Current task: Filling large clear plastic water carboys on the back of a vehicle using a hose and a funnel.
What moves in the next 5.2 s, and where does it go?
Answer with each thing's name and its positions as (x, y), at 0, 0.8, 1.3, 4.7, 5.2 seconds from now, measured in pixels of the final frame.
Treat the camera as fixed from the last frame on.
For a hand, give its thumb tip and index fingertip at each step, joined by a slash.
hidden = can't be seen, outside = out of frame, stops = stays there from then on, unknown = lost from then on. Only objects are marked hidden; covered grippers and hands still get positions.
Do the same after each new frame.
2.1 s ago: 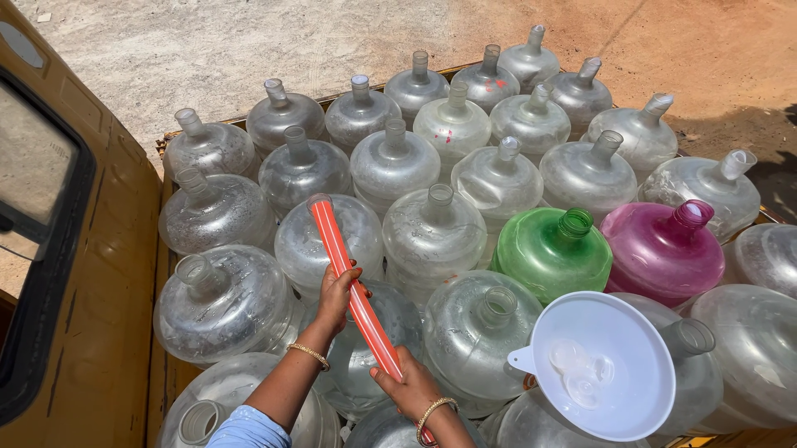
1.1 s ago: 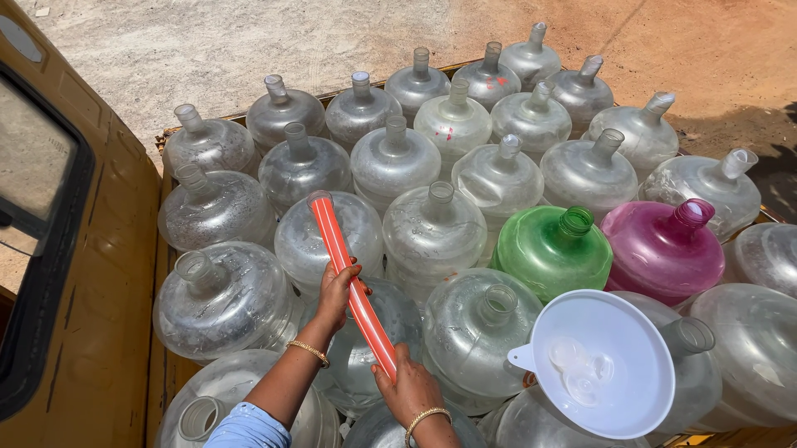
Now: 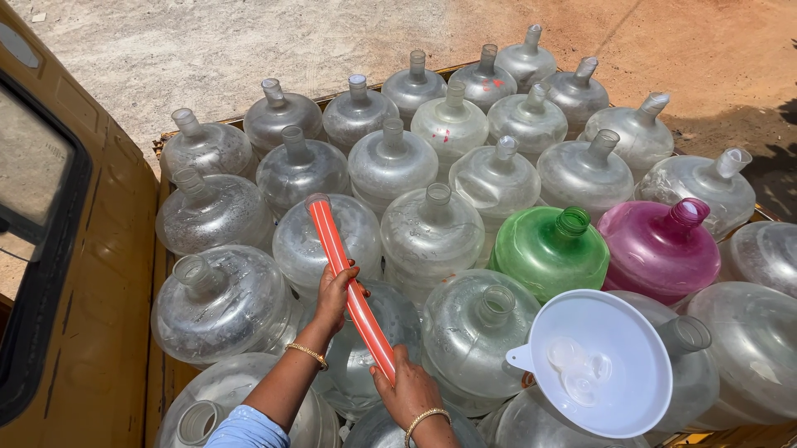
orange hose with white stripes: (352, 294) (351, 293) (352, 293) (346, 310) (349, 300)

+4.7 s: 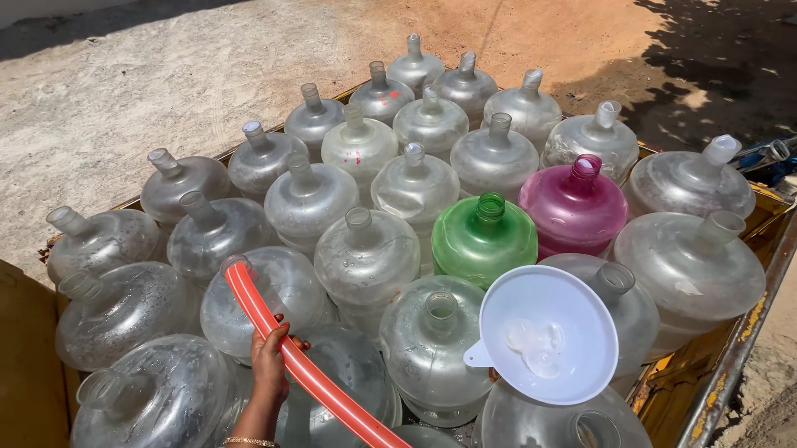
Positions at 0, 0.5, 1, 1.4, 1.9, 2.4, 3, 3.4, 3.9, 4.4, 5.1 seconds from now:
orange hose with white stripes: (294, 358) (291, 349) (297, 341) (294, 342) (297, 337) stops
left hand: (282, 326)/(279, 316) (292, 326)/(289, 318) (295, 321)/(289, 311) (296, 319)/(292, 311) (296, 314)/(293, 308) (303, 312)/(297, 312) (302, 307)/(307, 318) (307, 312)/(305, 320) stops

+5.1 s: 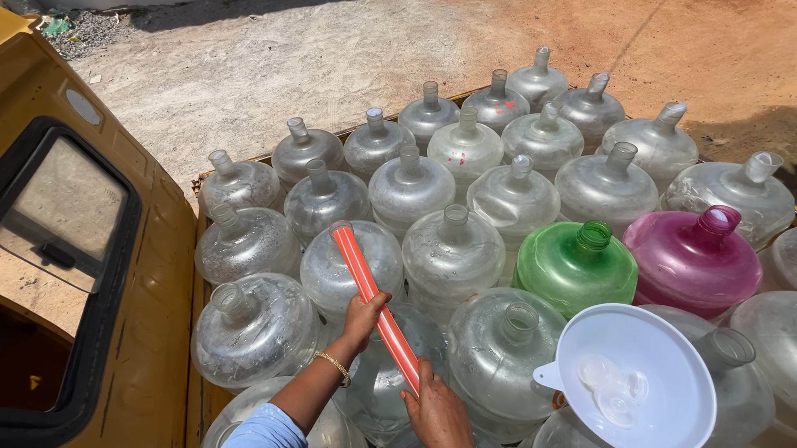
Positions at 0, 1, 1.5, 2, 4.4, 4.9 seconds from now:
orange hose with white stripes: (379, 311) (380, 311) (378, 312) (378, 313) (394, 335) (371, 329)
left hand: (387, 295)/(387, 299) (366, 277)/(384, 299) (380, 285)/(381, 297) (389, 306)/(378, 307) (391, 304)/(384, 303) (372, 303)/(367, 302)

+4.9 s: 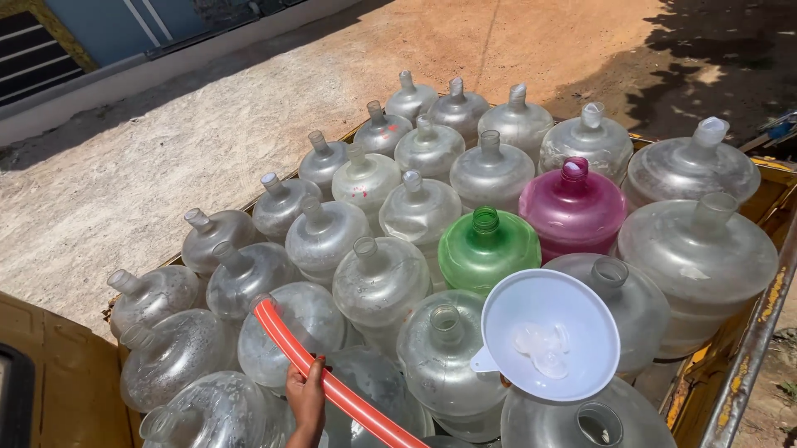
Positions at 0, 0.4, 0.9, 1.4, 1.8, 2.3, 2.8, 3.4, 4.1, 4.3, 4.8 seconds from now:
orange hose with white stripes: (327, 383) (335, 382) (315, 360) stops

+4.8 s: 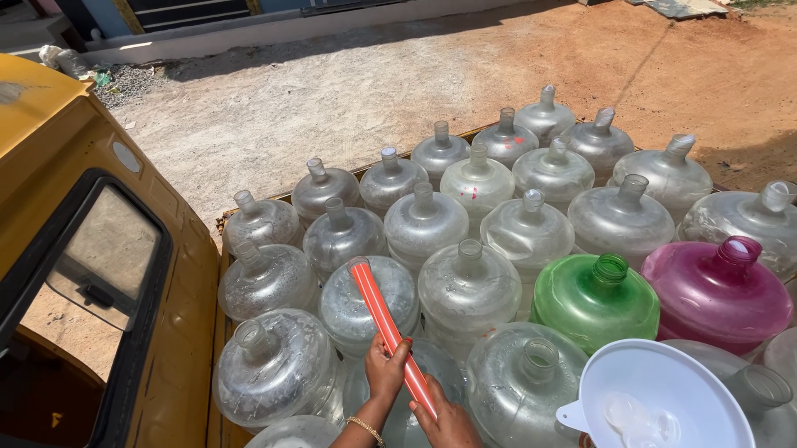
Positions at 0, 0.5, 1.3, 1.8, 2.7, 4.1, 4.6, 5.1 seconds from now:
orange hose with white stripes: (392, 339) (393, 338) (389, 339) (393, 344) (440, 321) (503, 312) stops
left hand: (408, 339)/(400, 341) (408, 339)/(401, 342) (401, 334)/(399, 334) (363, 277)/(374, 285) (432, 234)/(437, 241) (524, 325)/(534, 329) (522, 323)/(534, 335) (521, 319)/(532, 334)
right hand: (415, 403)/(426, 374) (415, 404)/(429, 373) (413, 403)/(428, 374) (418, 406)/(430, 379) (462, 405)/(476, 369) (521, 361)/(526, 363) stops

